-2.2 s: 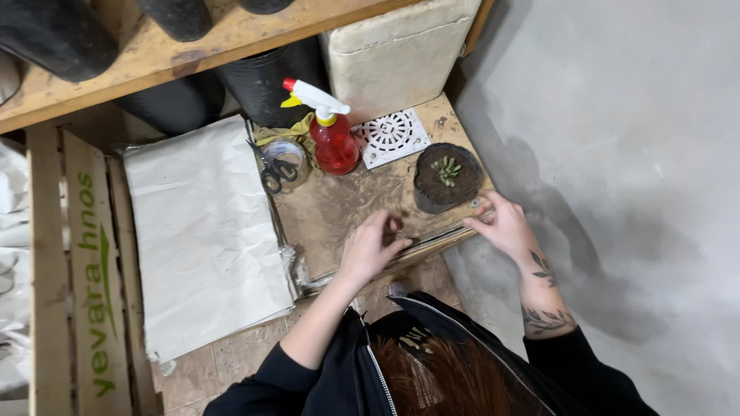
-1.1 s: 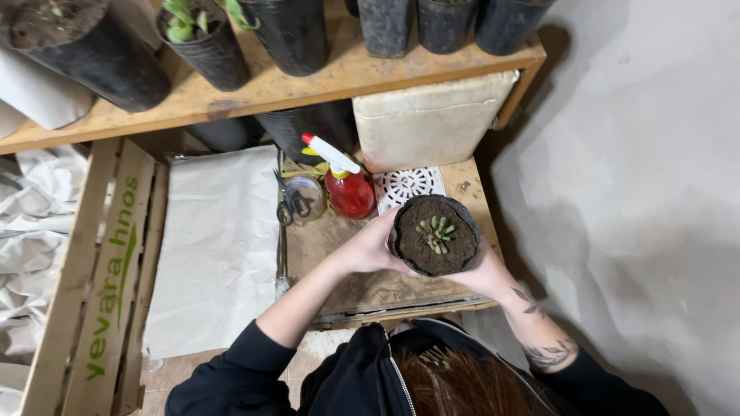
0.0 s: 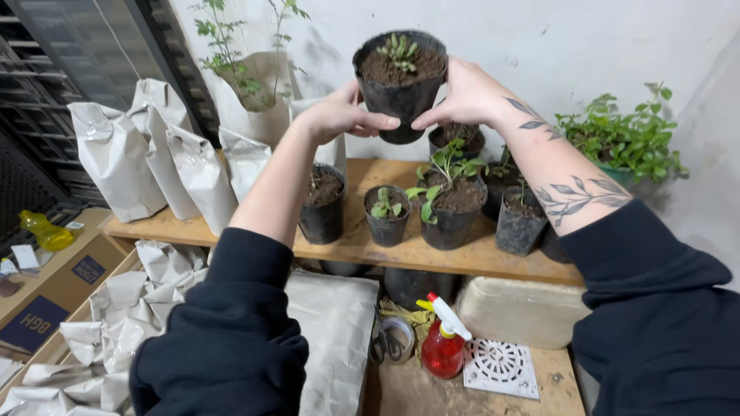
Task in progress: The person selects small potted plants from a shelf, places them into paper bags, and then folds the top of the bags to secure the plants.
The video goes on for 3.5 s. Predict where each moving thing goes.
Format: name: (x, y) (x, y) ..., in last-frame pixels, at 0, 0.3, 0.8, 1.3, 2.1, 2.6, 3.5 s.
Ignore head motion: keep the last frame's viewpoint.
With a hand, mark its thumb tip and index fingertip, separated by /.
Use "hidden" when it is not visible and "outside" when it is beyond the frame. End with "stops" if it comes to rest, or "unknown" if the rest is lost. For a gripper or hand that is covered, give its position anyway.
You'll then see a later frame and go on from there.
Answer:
black pot with small succulent: (400, 83) (400, 115) (398, 144) (399, 162) (394, 150) stops
left hand: (397, 124)/(388, 88) (408, 140)/(392, 111) (401, 165)/(375, 143) (401, 183)/(384, 157) (353, 117)/(349, 83) (374, 344)/(360, 361) outside
right hand: (411, 121)/(416, 76) (425, 126)/(420, 101) (427, 141)/(414, 126) (427, 152)/(420, 150) (492, 153)/(458, 112) (576, 355)/(574, 352) outside

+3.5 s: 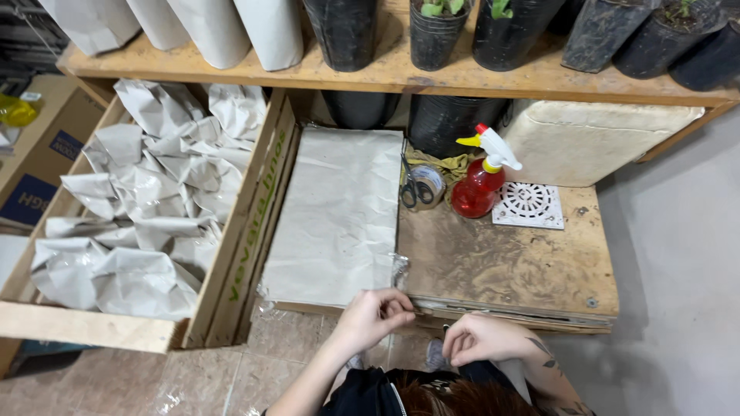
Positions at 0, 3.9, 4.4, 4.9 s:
right hand: (448, 361)/(442, 357) outside outside (445, 49)/outside

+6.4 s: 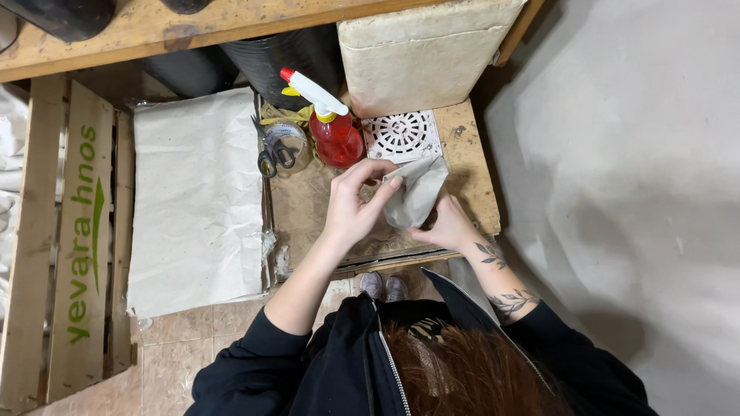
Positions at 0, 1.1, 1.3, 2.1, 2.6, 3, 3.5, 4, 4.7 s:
left hand: (403, 183)/(400, 168) (401, 217)/(393, 206) (399, 216)/(395, 210) (390, 213)/(390, 212) (389, 209)/(385, 205) (404, 192)/(395, 193) (403, 187)/(393, 195) (398, 185)/(391, 189) (405, 183)/(396, 179)
right hand: (407, 232)/(425, 193) (405, 201)/(409, 204) (403, 201)/(405, 202) (414, 198)/(414, 206) (426, 201)/(428, 204) (421, 211)/(427, 203) (406, 195)/(412, 203) (422, 194)/(423, 204) (430, 202)/(430, 208)

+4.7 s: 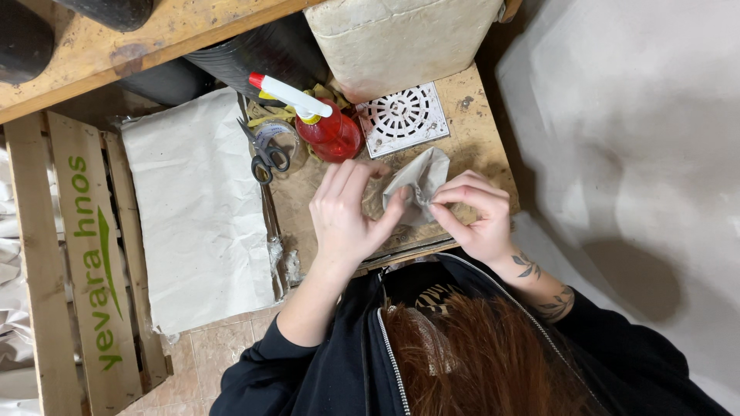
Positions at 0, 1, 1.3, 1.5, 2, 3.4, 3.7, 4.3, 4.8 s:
left hand: (399, 185)/(388, 181) (405, 181)/(396, 183) (403, 181)/(395, 183) (402, 179)/(395, 183) (401, 179)/(396, 184) (407, 184)/(397, 185) (414, 197)/(388, 176) (407, 169)/(404, 175) (403, 177)/(404, 184)
right hand: (430, 199)/(431, 206) (426, 187)/(424, 190) (434, 190)/(432, 194) (440, 191)/(440, 194) (447, 191)/(447, 194) (426, 198)/(441, 204) (426, 200)/(434, 207) (432, 182)/(430, 174) (408, 155)/(404, 159)

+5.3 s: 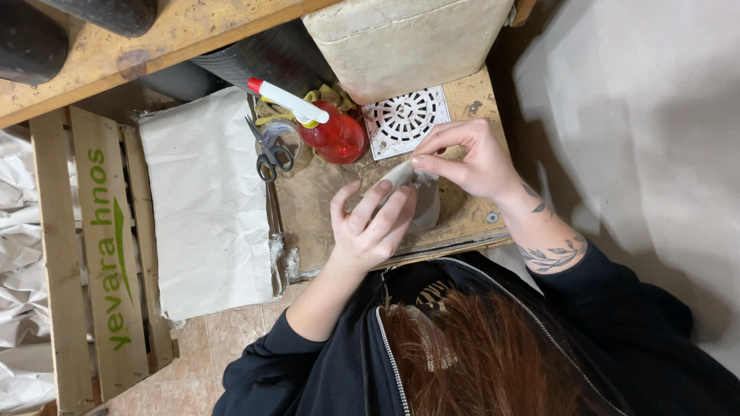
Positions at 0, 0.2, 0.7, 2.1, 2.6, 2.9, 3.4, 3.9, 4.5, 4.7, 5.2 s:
left hand: (412, 192)/(412, 200) (413, 198)/(414, 203) (418, 213)/(418, 215) (414, 242)/(420, 234) (420, 237)/(422, 228) (421, 233)/(385, 205) (421, 202)/(397, 172) (417, 195)/(411, 194) (413, 205)/(400, 192) (419, 211)/(393, 189) (432, 229)/(398, 184)
right hand: (412, 160)/(411, 168) (412, 159)/(411, 167) (413, 158)/(411, 164) (436, 186)/(431, 170) (427, 222)/(429, 230) (441, 210)/(442, 210) (437, 197)/(440, 196) (446, 185)/(456, 187) (442, 169)/(442, 163) (445, 170)/(443, 157) (408, 166)/(383, 181)

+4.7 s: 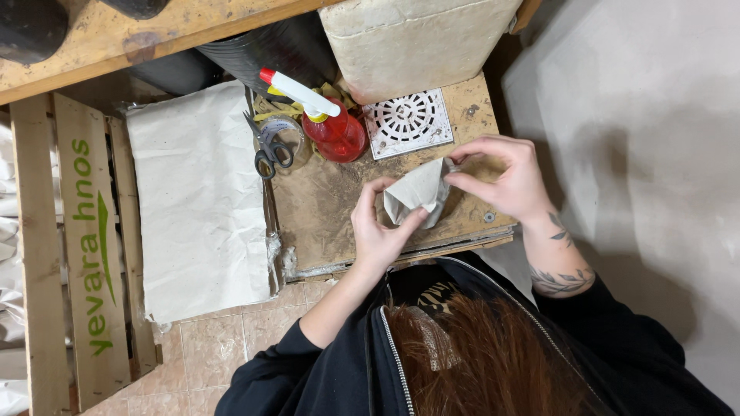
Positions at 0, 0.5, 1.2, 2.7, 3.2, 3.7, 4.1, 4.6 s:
white paper plant wrapper: (416, 193) (417, 188) (431, 160) (429, 170) (432, 167) (450, 175) (461, 183) (478, 187)
left hand: (419, 210)/(394, 188) (431, 229)/(397, 184) (426, 228)/(406, 171) (385, 148)/(414, 120) (418, 146)/(429, 143) (397, 128)/(407, 121) (408, 121)/(424, 127) (347, 142)/(357, 148)
right hand: (449, 169)/(447, 156) (411, 165)/(384, 180) (485, 163)/(486, 149) (488, 139)/(469, 138) (486, 142)/(486, 146) (526, 176)/(526, 179) (556, 198)/(552, 200) (612, 231)/(607, 234)

